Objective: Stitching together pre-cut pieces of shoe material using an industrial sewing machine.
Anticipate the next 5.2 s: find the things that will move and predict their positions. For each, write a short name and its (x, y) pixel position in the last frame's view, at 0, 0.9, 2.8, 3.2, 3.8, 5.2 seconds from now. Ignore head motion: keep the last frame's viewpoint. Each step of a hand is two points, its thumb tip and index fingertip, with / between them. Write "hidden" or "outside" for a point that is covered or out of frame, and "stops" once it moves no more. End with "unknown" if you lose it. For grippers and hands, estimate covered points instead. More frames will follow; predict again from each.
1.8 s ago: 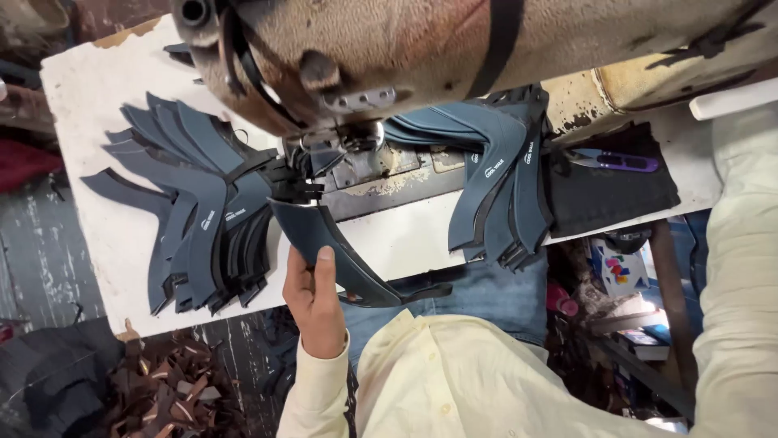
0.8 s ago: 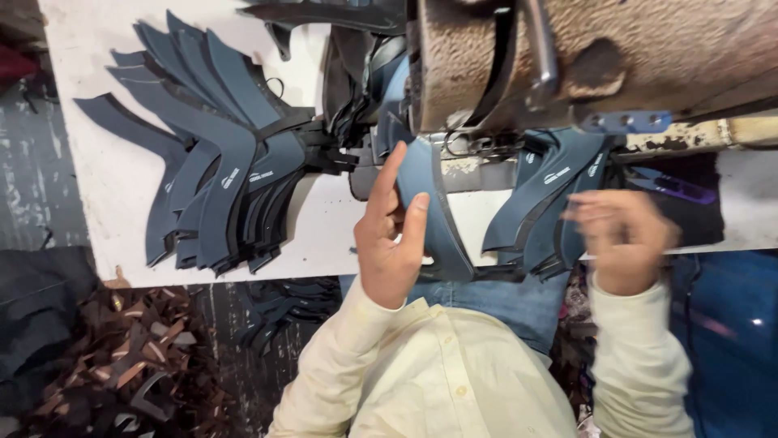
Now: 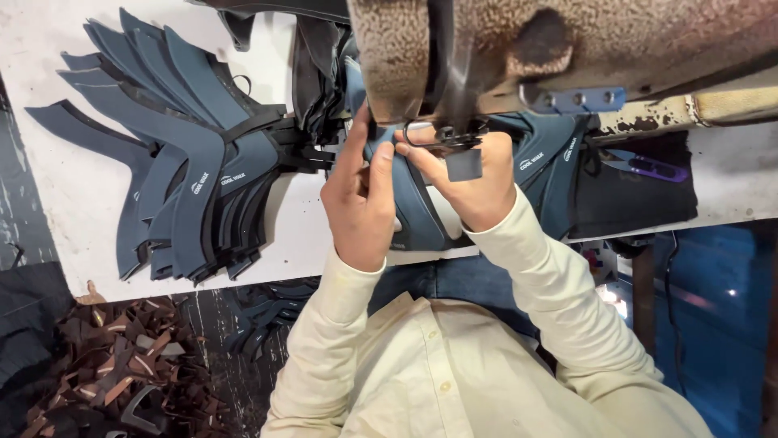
curved blue shoe upper piece: (410, 197) (382, 167) (354, 103) (343, 96) (363, 138) (370, 121)
curved blue shoe upper piece: (545, 144) (545, 144) (545, 144) (545, 144) (545, 144) (518, 145)
left hand: (384, 151)/(367, 109) (369, 158)/(352, 105) (372, 115)/(372, 82) (367, 123)/(378, 93) (374, 158)/(365, 121) (375, 181)/(344, 130)

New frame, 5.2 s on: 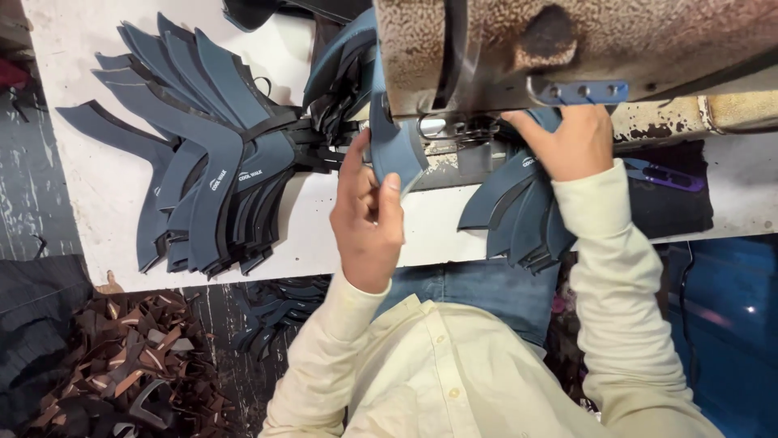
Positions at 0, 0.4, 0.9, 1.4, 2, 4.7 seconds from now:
curved blue shoe upper piece: (389, 124) (352, 69) (337, 64) (337, 64) (337, 64) hidden
curved blue shoe upper piece: (532, 152) (576, 143) (418, 213) (404, 192) (401, 187) (355, 94)
left hand: (392, 183)/(362, 133) (380, 128)/(368, 75) (409, 208)/(383, 165) (391, 174)/(374, 138) (400, 217)/(379, 173) (378, 116)/(379, 94)
right hand: (511, 116)/(532, 101) (547, 134)/(581, 113) (449, 226)/(458, 193) (418, 166)/(414, 145) (420, 156)/(416, 138) (678, 229)/(721, 173)

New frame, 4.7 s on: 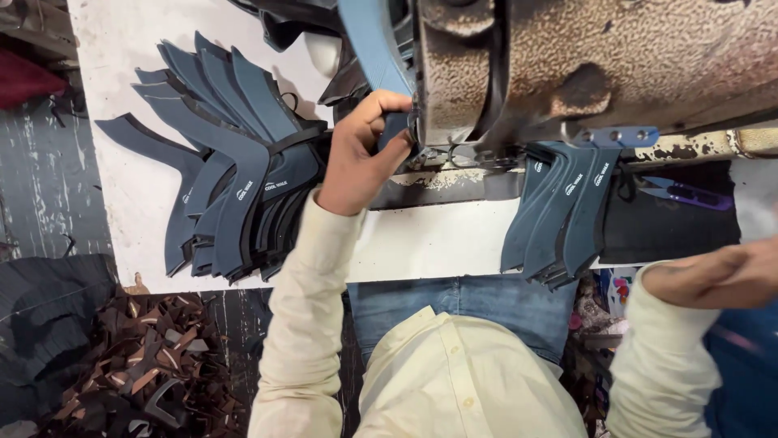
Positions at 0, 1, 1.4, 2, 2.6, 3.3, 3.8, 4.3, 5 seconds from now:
curved blue shoe upper piece: (391, 116) (396, 126) (406, 136) (414, 142) (376, 86) (368, 90) stops
curved blue shoe upper piece: (598, 164) (598, 164) (598, 164) (598, 164) (598, 164) (601, 164) (433, 241) (437, 217) (423, 197)
left hand: (411, 136)/(413, 115) (414, 173)/(405, 136) (438, 245)/(396, 192) (418, 204)/(398, 162) (405, 137)/(402, 89) (382, 228)/(389, 213) (417, 224)/(402, 183) (412, 183)/(403, 147) (411, 202)/(396, 152)
right hand: (717, 261)/(761, 206) (435, 178)/(435, 161) (438, 179)/(436, 161) (443, 178)/(442, 159) (501, 162)/(510, 144) (577, 180)/(604, 133) (474, 237)/(465, 206) (443, 186)/(441, 166) (450, 182)/(444, 163)

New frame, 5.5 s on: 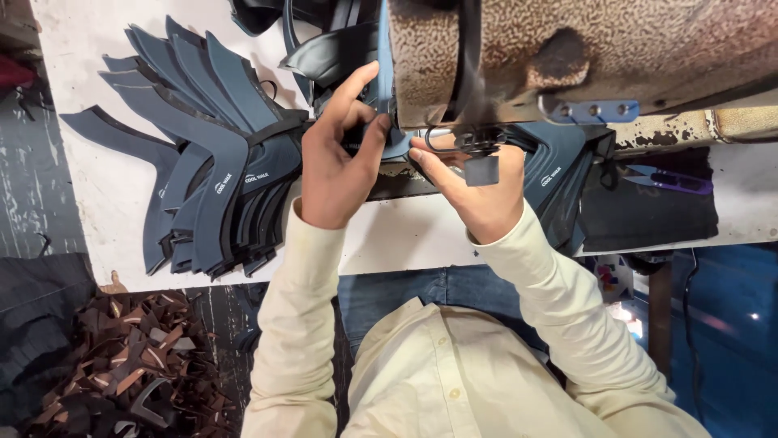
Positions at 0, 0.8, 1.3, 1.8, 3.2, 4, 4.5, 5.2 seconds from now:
curved blue shoe upper piece: (394, 140) (363, 82) (356, 86) (369, 100) (393, 136) (379, 108) (379, 108) hidden
curved blue shoe upper piece: (562, 152) (562, 152) (562, 152) (562, 152) (562, 152) (557, 180) (414, 224) (421, 211)
left hand: (385, 123)/(371, 68) (396, 127)/(396, 98) (388, 127)/(389, 99) (384, 123)/(393, 93) (404, 210)/(373, 161) (388, 161)/(381, 129) (406, 199)/(381, 153) (402, 162)/(387, 122)
right hand: (421, 158)/(421, 138) (639, 131)/(646, 126) unknown

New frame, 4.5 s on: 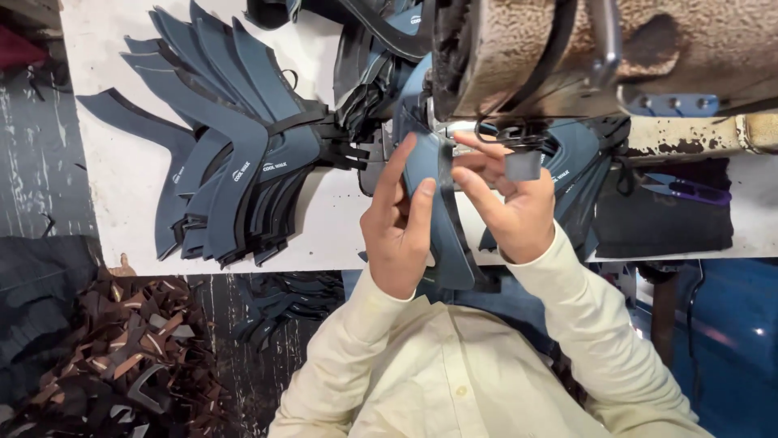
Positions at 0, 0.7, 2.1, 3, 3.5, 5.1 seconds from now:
curved blue shoe upper piece: (438, 213) (448, 200) (435, 196) (427, 138) (426, 122) (395, 81)
left hand: (429, 188)/(406, 140) (427, 151)/(414, 108) (432, 232)/(406, 183) (411, 125)/(406, 70) (411, 109)/(402, 55) (407, 116)/(408, 88)
right hand: (460, 178)/(462, 138) (457, 147)/(475, 124) (450, 156)/(447, 137) (450, 152)/(454, 131) (458, 161)/(454, 155) unknown

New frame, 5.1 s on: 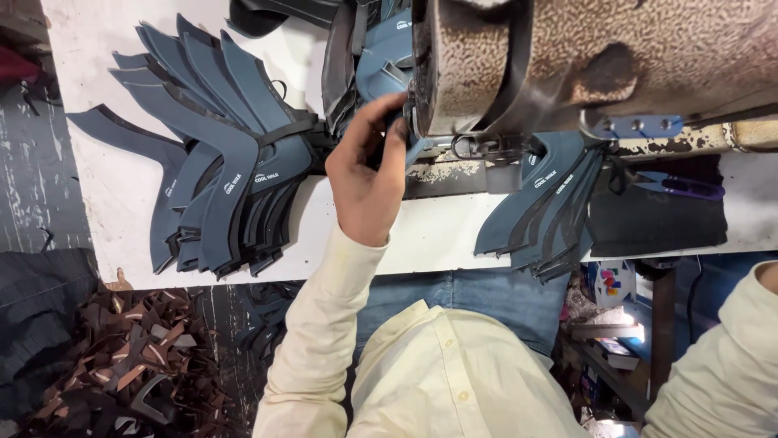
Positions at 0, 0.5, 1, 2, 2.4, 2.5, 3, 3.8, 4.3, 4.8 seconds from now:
curved blue shoe upper piece: (391, 91) (413, 91) (397, 109) (413, 156) (420, 155) (419, 151) (420, 145) (412, 116) (402, 116) (402, 116)
bunch of blue and black shoe pieces: (359, 58) (359, 58) (359, 58) (359, 58) (359, 58) (359, 58) (359, 58) (359, 58) (354, 23) (330, 19)
left hand: (404, 125)/(404, 96) (423, 127)/(418, 96) (416, 128)/(422, 103) (415, 175)/(403, 130) (421, 171)/(415, 134) (423, 174)/(409, 132) (433, 237)/(401, 186) (411, 144)/(402, 85) (387, 20)/(396, 10) (412, 201)/(402, 175)

